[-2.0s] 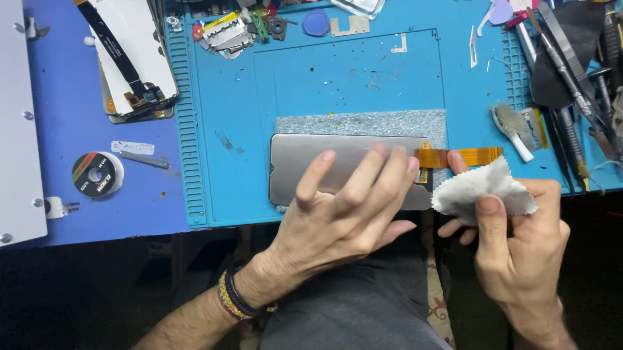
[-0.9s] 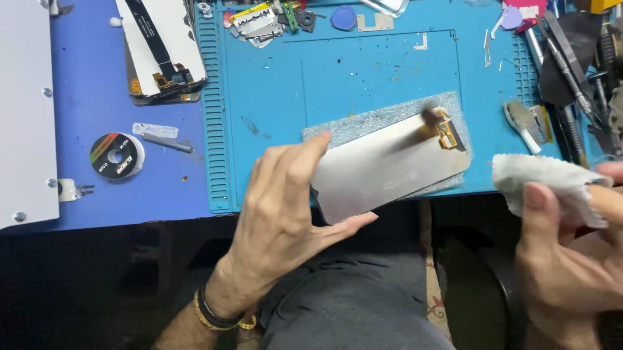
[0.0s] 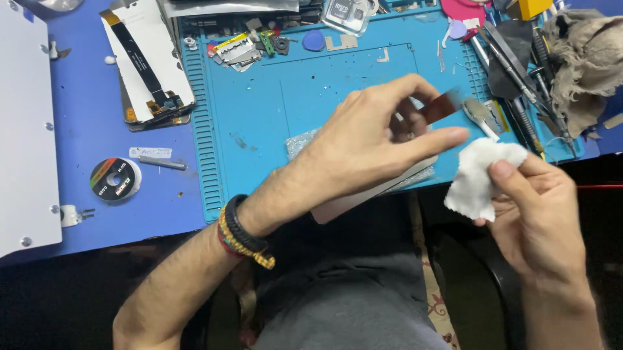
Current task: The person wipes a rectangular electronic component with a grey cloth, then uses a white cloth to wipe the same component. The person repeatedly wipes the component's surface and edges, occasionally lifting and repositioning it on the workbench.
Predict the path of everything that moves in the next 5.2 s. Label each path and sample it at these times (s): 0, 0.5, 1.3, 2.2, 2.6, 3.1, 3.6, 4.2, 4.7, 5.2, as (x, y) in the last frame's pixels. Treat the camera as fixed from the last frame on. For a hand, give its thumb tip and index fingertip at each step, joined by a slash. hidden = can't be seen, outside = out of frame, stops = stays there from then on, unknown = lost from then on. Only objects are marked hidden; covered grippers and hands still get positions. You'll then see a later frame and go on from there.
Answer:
phone display panel with flex cable: (368, 185) (359, 172) (367, 157) (362, 170) (360, 174) (359, 163) (353, 162) (363, 158) stops
white cleaning cloth: (479, 178) (389, 164) (382, 175) (412, 159) (415, 147) (368, 133) (380, 135) (385, 144) (375, 145) (373, 135)
left hand: (450, 133)/(438, 113) (426, 52)/(415, 78) (348, 163)/(361, 139) (435, 100)/(441, 110) (419, 90)/(433, 86) (346, 220)/(287, 151) (342, 209)/(279, 158) (393, 229)/(372, 150) (396, 208)/(367, 168) (350, 209)/(303, 152)
right hand: (492, 164)/(482, 153) (392, 181)/(375, 163) (378, 215)/(375, 174) (361, 227)/(378, 161) (352, 205)/(381, 145) (340, 213)/(359, 135) (403, 166)/(396, 116) (410, 181)/(391, 127) (389, 195)/(389, 132) (366, 212)/(364, 137)

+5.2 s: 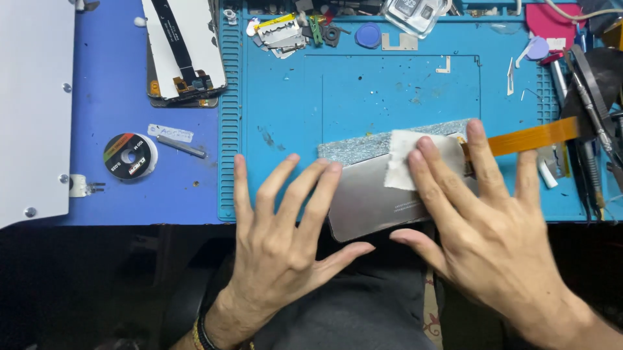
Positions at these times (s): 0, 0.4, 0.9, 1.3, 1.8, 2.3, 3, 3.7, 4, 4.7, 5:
phone display panel with flex cable: (399, 190) (394, 189) (391, 190) (392, 192) (384, 189) (378, 190) (389, 188) (391, 192) (391, 191) (384, 193) (378, 188)
white cleaning cloth: (417, 159) (395, 165) (411, 162) (348, 190) (356, 167) (343, 179) (328, 196) (338, 177) (336, 175) (366, 164) (345, 161)
left hand: (378, 239)/(339, 170) (376, 236)/(324, 169) (373, 239)/(304, 184) (364, 240)/(293, 180) (363, 239)/(284, 170) (355, 243)/(272, 174) (353, 232)/(268, 174) (347, 251)/(268, 173) (341, 252)/(268, 171) (359, 236)/(268, 170) (345, 242)/(267, 163)
right hand: (392, 240)/(407, 160) (381, 236)/(399, 158) (373, 239)/(398, 161) (345, 252)/(354, 177) (350, 232)/(352, 168) (348, 250)/(341, 182) (325, 276)/(319, 192) (329, 257)/(335, 175) (323, 253)/(330, 171) (347, 231)/(349, 164) (341, 239)/(345, 163)

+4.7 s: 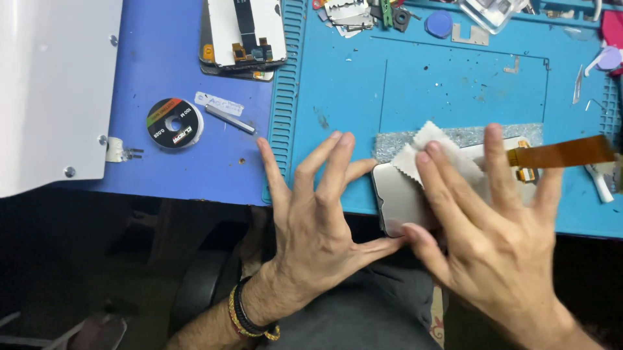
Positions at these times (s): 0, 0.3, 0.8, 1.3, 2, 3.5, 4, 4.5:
white cleaning cloth: (430, 156) (407, 151) (428, 173) (411, 150) (406, 159) (264, 223) (93, 135) (56, 166)
clear plastic bottle: hidden hidden hidden hidden hidden outside outside (263, 308)
left hand: (421, 229)/(342, 149) (413, 234)/(341, 142) (417, 227)/(348, 143) (415, 220)/(345, 137) (416, 223)/(345, 140) (237, 212)/(277, 212) (29, 160)/(125, 110) outside/(122, 146)
right hand: (399, 223)/(411, 154) (394, 231)/(406, 152) (419, 242)/(416, 171) (404, 190)/(393, 156) (413, 208)/(396, 159) outside unknown

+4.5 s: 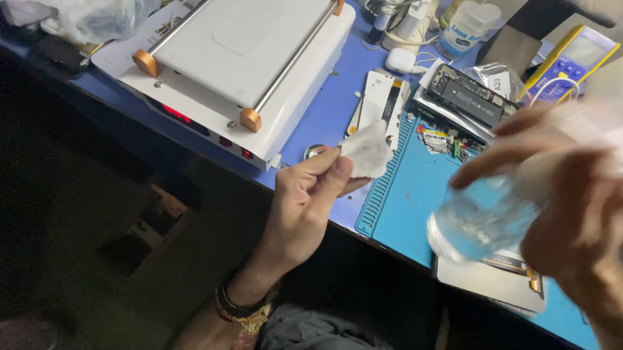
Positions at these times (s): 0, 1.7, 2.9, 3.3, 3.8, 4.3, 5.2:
phone display panel with flex cable: (489, 280) (489, 280) (489, 280) (489, 273) (474, 272) stops
white cleaning cloth: (366, 151) (381, 187) (565, 331) (511, 303) hidden hidden hidden
clear plastic bottle: (492, 212) (368, 28) hidden hidden hidden hidden hidden
left hand: (349, 162)/(375, 155) (389, 186)/(395, 179) (489, 295)/(487, 231) (475, 299)/(482, 227) (441, 277)/(430, 288) (370, 270)/(374, 274) (378, 281)/(381, 275)
right hand: (608, 150)/(469, 171) outside outside (519, 321)/(522, 298) (459, 343)/(450, 323) (433, 275)/(428, 265) (438, 291)/(434, 276)

